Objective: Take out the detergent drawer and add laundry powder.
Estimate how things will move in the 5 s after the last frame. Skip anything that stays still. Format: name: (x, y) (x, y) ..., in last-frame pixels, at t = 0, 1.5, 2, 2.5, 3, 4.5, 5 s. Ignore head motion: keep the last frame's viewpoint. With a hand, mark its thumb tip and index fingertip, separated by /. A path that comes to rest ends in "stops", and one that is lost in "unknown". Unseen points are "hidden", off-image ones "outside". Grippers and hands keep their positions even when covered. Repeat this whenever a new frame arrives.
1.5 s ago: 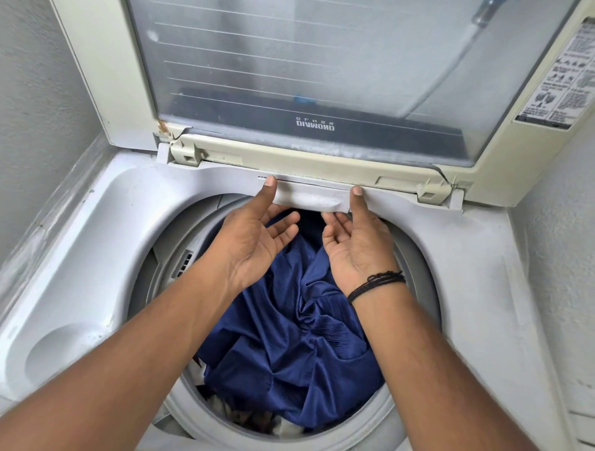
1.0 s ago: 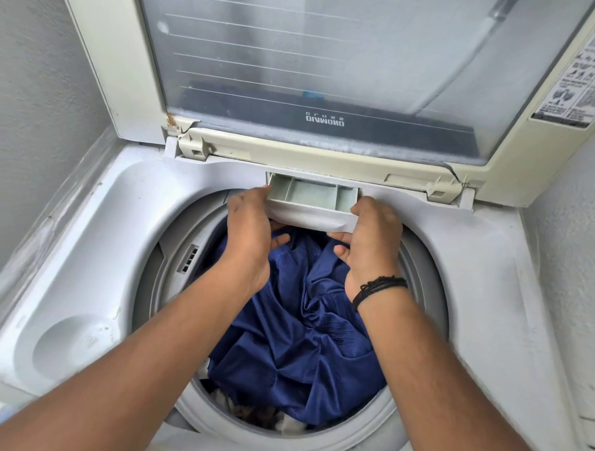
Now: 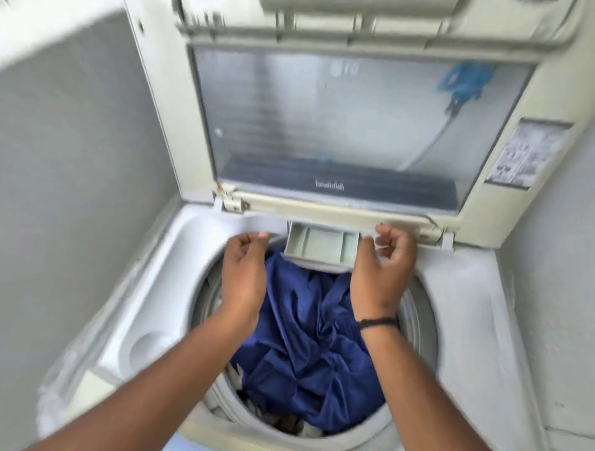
translucent plastic detergent tub: hidden hidden hidden hidden hidden (258, 429) (245, 359)
pink plastic spoon: hidden hidden hidden hidden hidden (314, 398) (342, 348)

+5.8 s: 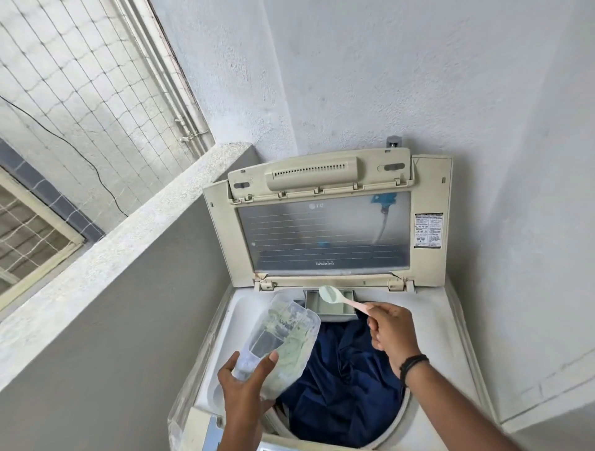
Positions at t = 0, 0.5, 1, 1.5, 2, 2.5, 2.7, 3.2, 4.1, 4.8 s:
translucent plastic detergent tub: (277, 346) (276, 349) (278, 350) (276, 349) (280, 350) (273, 352) (269, 344) (277, 343) (291, 343) (294, 348)
pink plastic spoon: (349, 301) (345, 312) (350, 308) (307, 324) (297, 361) (307, 343) (324, 307) (352, 306) (316, 327) (315, 347)
left hand: (281, 362)/(243, 347) (272, 366)/(239, 350) (272, 372)/(244, 354) (274, 366)/(239, 345) (288, 385)/(241, 343) (275, 368)/(237, 353) (269, 352)/(237, 348) (273, 353)/(242, 350) (290, 365)/(250, 337) (301, 380)/(259, 336)
right hand: (369, 310)/(360, 312) (357, 315)/(352, 320) (366, 318)/(360, 325) (340, 326)/(330, 329) (312, 361)/(303, 364) (337, 351)/(327, 352) (354, 319)/(344, 318) (365, 310)/(359, 314) (346, 337)/(335, 330) (329, 355)/(317, 348)

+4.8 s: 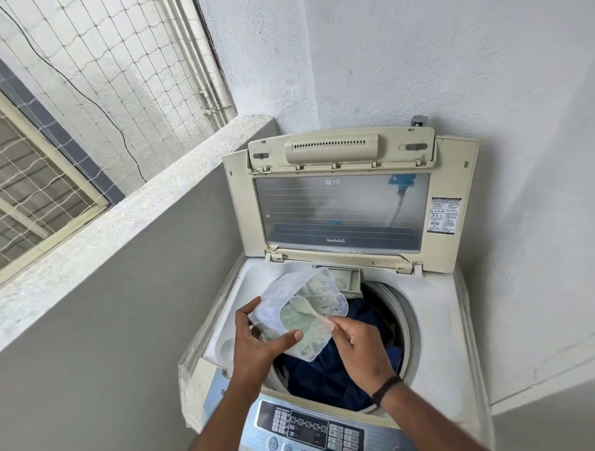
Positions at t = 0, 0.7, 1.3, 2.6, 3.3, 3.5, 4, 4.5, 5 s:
translucent plastic detergent tub: (298, 312) (296, 303) (284, 301) (280, 301) (92, 347) outside outside outside outside
pink plastic spoon: (318, 315) (320, 307) (355, 277) (327, 262) (101, 343) outside outside outside outside
left hand: (303, 340)/(267, 299) (297, 314)/(264, 296) (284, 306)/(254, 302) (256, 305)/(254, 305) outside/(28, 369) outside outside unknown
right hand: (331, 324)/(321, 317) (345, 315)/(337, 316) (374, 283)/(366, 287) (357, 263)/(355, 269) (107, 298)/(135, 311) outside/(11, 334) outside outside outside

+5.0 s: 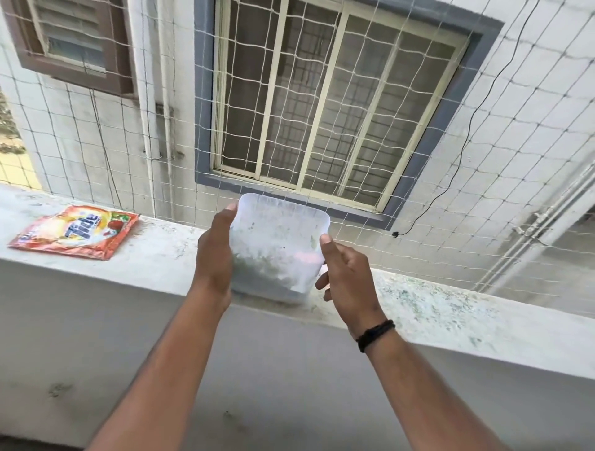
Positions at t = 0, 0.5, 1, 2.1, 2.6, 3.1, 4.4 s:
left hand: (237, 204)/(256, 212) (225, 193)/(235, 195) (296, 189)/(285, 165) outside outside outside outside
right hand: (321, 233)/(332, 271) (355, 219)/(344, 240) (433, 241)/(404, 252) outside outside outside outside

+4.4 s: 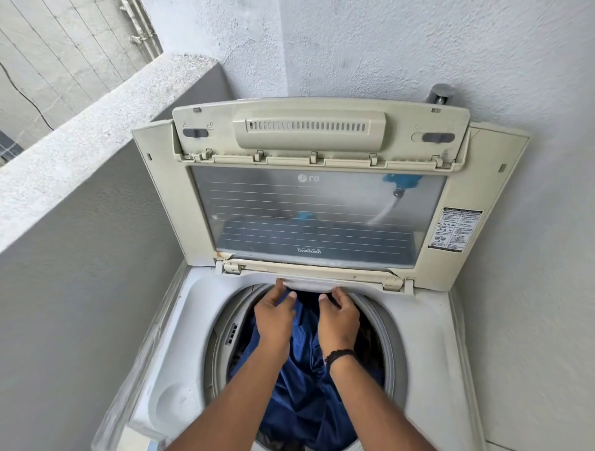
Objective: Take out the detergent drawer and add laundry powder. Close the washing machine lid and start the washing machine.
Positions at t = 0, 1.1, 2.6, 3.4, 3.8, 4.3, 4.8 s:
white detergent drawer: (308, 285) (312, 285) (310, 346) hidden hidden hidden hidden
washing machine lid with glass window: (316, 203) (316, 203) (314, 248) (280, 388) (266, 383) (264, 393) (264, 393)
left hand: (293, 295)/(282, 281) (286, 284)/(290, 284) (248, 250)/(184, 172) outside outside/(249, 448) outside/(257, 440) outside/(258, 437)
right hand: (325, 296)/(335, 287) (340, 299)/(337, 294) (408, 222)/(427, 175) outside outside outside outside

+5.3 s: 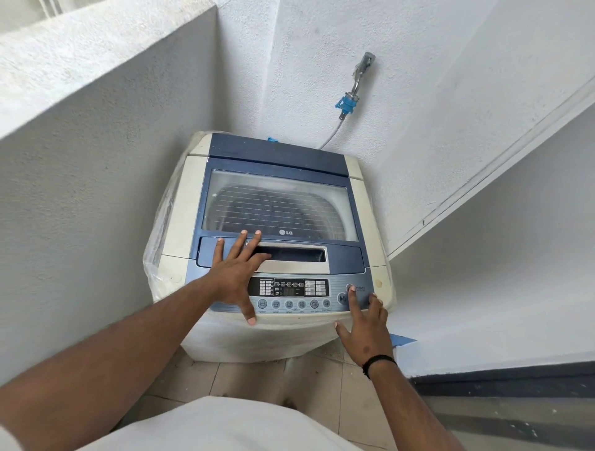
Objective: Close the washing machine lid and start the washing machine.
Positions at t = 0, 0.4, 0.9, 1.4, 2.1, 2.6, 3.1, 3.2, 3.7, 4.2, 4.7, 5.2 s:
right hand: (336, 321)/(353, 286) (341, 312)/(351, 283) (329, 335)/(352, 291) (329, 330)/(353, 292) (269, 344)/(280, 304) (268, 343)/(279, 300) (267, 347)/(278, 303) (268, 347)/(278, 304) (274, 342)/(283, 304) (282, 356)/(300, 309) (280, 342)/(291, 304) (269, 341)/(277, 300)

